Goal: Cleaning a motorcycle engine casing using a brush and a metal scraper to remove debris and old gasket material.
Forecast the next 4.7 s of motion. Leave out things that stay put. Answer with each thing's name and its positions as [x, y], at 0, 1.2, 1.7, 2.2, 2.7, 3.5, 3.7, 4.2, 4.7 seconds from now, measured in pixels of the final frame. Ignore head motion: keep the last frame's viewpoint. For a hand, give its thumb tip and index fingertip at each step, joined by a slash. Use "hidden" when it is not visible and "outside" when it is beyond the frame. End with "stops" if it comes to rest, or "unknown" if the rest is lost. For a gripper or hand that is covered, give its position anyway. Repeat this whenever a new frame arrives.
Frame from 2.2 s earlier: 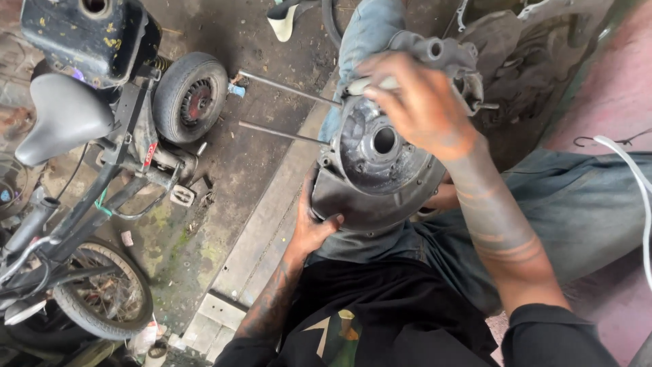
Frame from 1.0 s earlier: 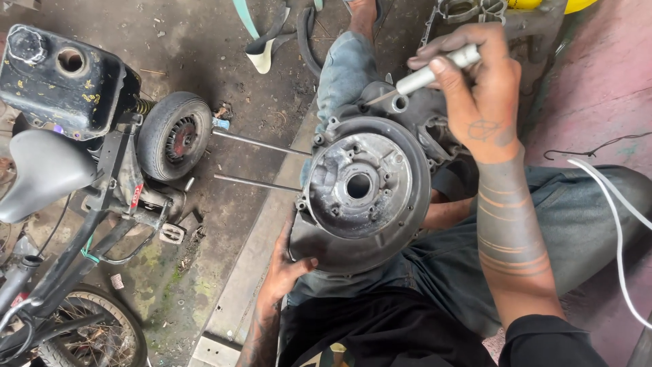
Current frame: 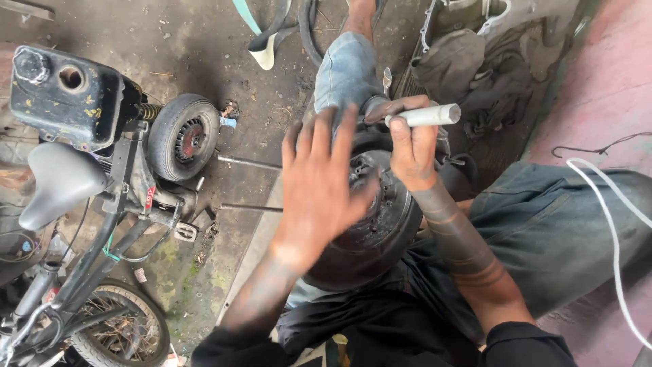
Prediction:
grey metal engine casing: [375, 181] [347, 197] [349, 199] stops
white-handled metal scraper: [413, 118] [307, 178] [303, 174] [303, 172] [321, 171] [331, 170] [323, 166] [341, 170] [323, 171]
left hand: [369, 176]/[346, 118] [305, 206]/[283, 167] [309, 206]/[283, 165] [310, 206]/[282, 165] [312, 208]/[284, 165] [312, 206]/[285, 165] [313, 208]/[285, 165] [310, 206]/[281, 166] [314, 206]/[288, 165]
right hand: [396, 118]/[390, 112] [295, 181]/[292, 171] [291, 178]/[288, 168] [298, 175]/[288, 170] [309, 178]/[313, 167] [312, 175]/[324, 161] [310, 171]/[324, 157] [326, 176]/[339, 160] [308, 174]/[314, 163]

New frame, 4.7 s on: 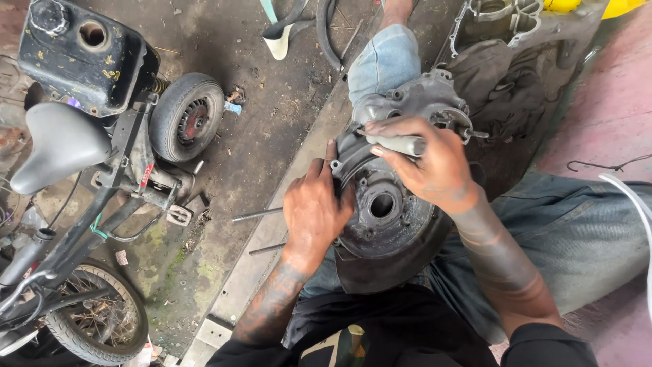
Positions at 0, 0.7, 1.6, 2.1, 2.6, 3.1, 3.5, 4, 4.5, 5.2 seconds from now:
white-handled metal scraper: [390, 142] [396, 142] [395, 129] [417, 136] [410, 139] [408, 143] [417, 124] [487, 137] [507, 116] [453, 93]
left hand: [351, 186]/[331, 142] [352, 187]/[332, 140] [355, 187]/[336, 140] [357, 187]/[338, 141] [354, 186]/[334, 141] [355, 184]/[333, 141] [354, 185]/[332, 143] [354, 184]/[332, 143] [347, 179]/[330, 141] [343, 190]/[318, 150]
right hand: [372, 143]/[383, 132] [373, 143]/[388, 131] [361, 130]/[385, 119] [377, 129]/[406, 126] [367, 147]/[413, 141] [388, 159]/[392, 137] [391, 126]/[408, 129] [493, 130]/[495, 108] [485, 120]/[503, 103] [433, 97]/[445, 85]

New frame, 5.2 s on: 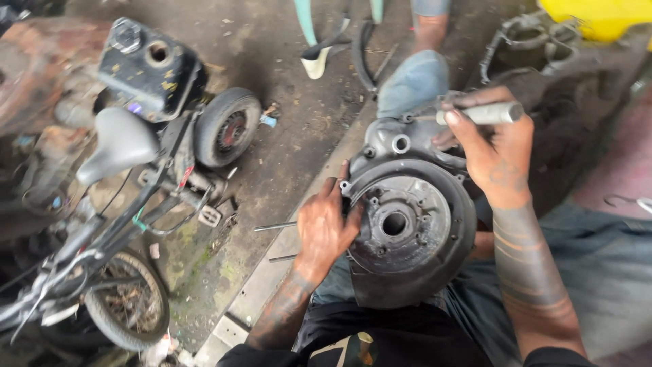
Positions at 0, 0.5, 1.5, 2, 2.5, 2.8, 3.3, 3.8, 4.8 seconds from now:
grey metal engine casing: [403, 198] [386, 192] [408, 193] stops
white-handled metal scraper: [469, 116] [400, 107] [442, 108] [405, 114] [403, 113] [402, 115] [410, 117] [412, 123] [407, 116]
left hand: [361, 200]/[341, 162] [348, 213]/[318, 173] [365, 206]/[342, 156] [375, 205]/[347, 156] [372, 205]/[346, 157] [373, 207]/[350, 157] stops
right hand: [450, 119]/[461, 108] [379, 108]/[382, 98] [427, 109]/[437, 101] [390, 111]/[408, 108] [389, 111]/[410, 109] [391, 123]/[401, 108] [407, 130]/[411, 113] [400, 128]/[395, 110] [401, 124]/[399, 113]

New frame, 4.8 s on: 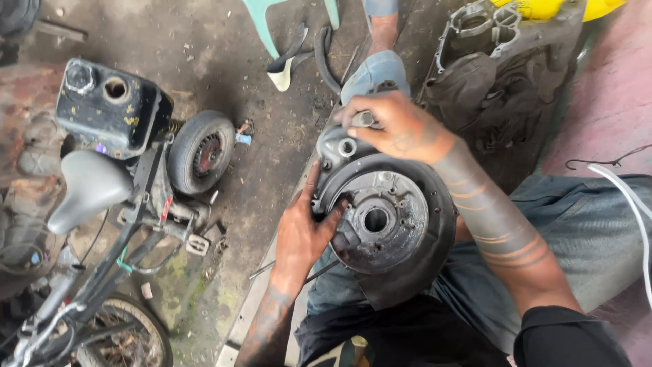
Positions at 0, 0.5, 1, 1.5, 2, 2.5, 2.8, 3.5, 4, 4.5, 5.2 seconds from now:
white-handled metal scraper: [360, 119] [484, 72] [436, 76] [404, 81] [397, 86] [372, 83] [385, 77] [371, 86] [378, 77] [391, 74] [467, 168]
left hand: [348, 208]/[318, 163] [340, 209]/[313, 164] [332, 217]/[306, 173] [336, 242]/[295, 197] [330, 243]/[305, 204] [329, 246]/[305, 203] [330, 246]/[306, 203] [329, 243]/[306, 200] [327, 245]/[303, 203] [330, 244]/[308, 199] [319, 215]/[306, 194]
right hand: [357, 127]/[351, 118] [471, 83]/[515, 54] [429, 81]/[459, 60] [398, 87]/[427, 65] [388, 90]/[412, 68] [360, 95]/[369, 76] [373, 89]/[377, 74] [370, 94]/[374, 84] [369, 80]/[381, 66] [374, 80]/[385, 65] [457, 174]/[463, 155]

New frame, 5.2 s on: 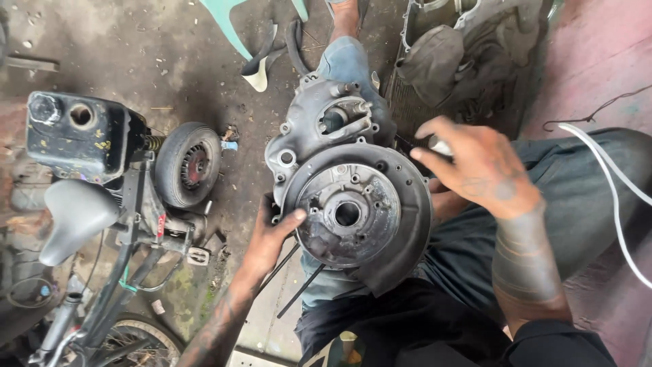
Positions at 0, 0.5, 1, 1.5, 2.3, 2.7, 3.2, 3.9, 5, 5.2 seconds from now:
grey metal engine casing: [348, 183] [365, 185] [361, 185] [361, 183] [355, 182] [357, 182] [351, 180] [339, 181] [339, 178] [344, 177]
white-handled metal scraper: [433, 145] [515, 131] [464, 128] [464, 127] [434, 131] [434, 124] [431, 122] [431, 119] [441, 165] [439, 163]
left hand: [299, 212]/[288, 193] [315, 215]/[302, 178] [315, 203]/[303, 178] [315, 205]/[302, 179] [309, 205]/[297, 183] [310, 203]/[298, 183] [303, 207]/[294, 182] [297, 207]/[283, 185] [289, 201]/[274, 173] [298, 206]/[288, 183]
right hand: [424, 152]/[426, 132] [504, 129]/[502, 120] [475, 121]/[470, 117] [471, 118]/[467, 117] [416, 135]/[426, 121] [419, 125]/[435, 113] [414, 127]/[425, 111] [417, 123]/[425, 106] [425, 165]/[440, 150] [423, 162]/[428, 154]

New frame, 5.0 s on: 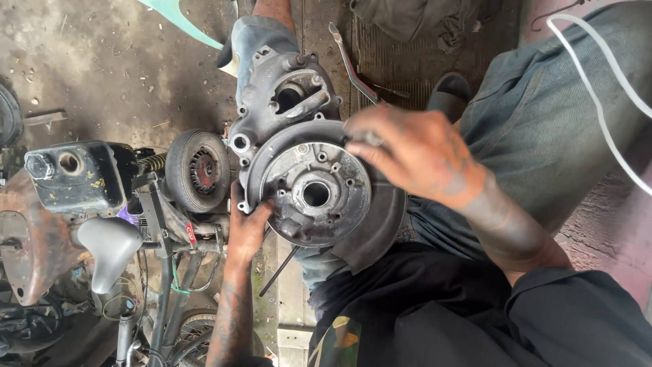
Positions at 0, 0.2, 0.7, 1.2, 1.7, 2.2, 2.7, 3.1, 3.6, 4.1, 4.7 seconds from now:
grey metal engine casing: [313, 164] [314, 164] [314, 159] [315, 163] [318, 158] [321, 160] [322, 160] [321, 167] [316, 166] [267, 156] [276, 146]
white-handled metal scraper: [366, 139] [360, 139] [368, 135] [354, 163] [357, 151] [364, 145] [368, 140] [397, 167] [420, 109] [380, 136] [383, 97]
left hand: [268, 204]/[248, 180] [275, 207]/[259, 187] [277, 206]/[262, 186] [279, 205]/[259, 188] [282, 202]/[264, 184] [284, 195]/[266, 178] [278, 184]/[264, 172] [274, 201]/[265, 173] [276, 212]/[255, 178] [250, 220]/[222, 179] [271, 207]/[238, 181]
right hand: [351, 143]/[358, 124] [344, 142]/[344, 134] [354, 140]/[359, 138] [351, 156]/[343, 157] [346, 149]/[356, 151] [344, 151]/[355, 145] [344, 150]/[353, 143] [387, 163]/[387, 146] [403, 119]/[403, 92] [368, 164]/[354, 113] [364, 113]/[352, 78]

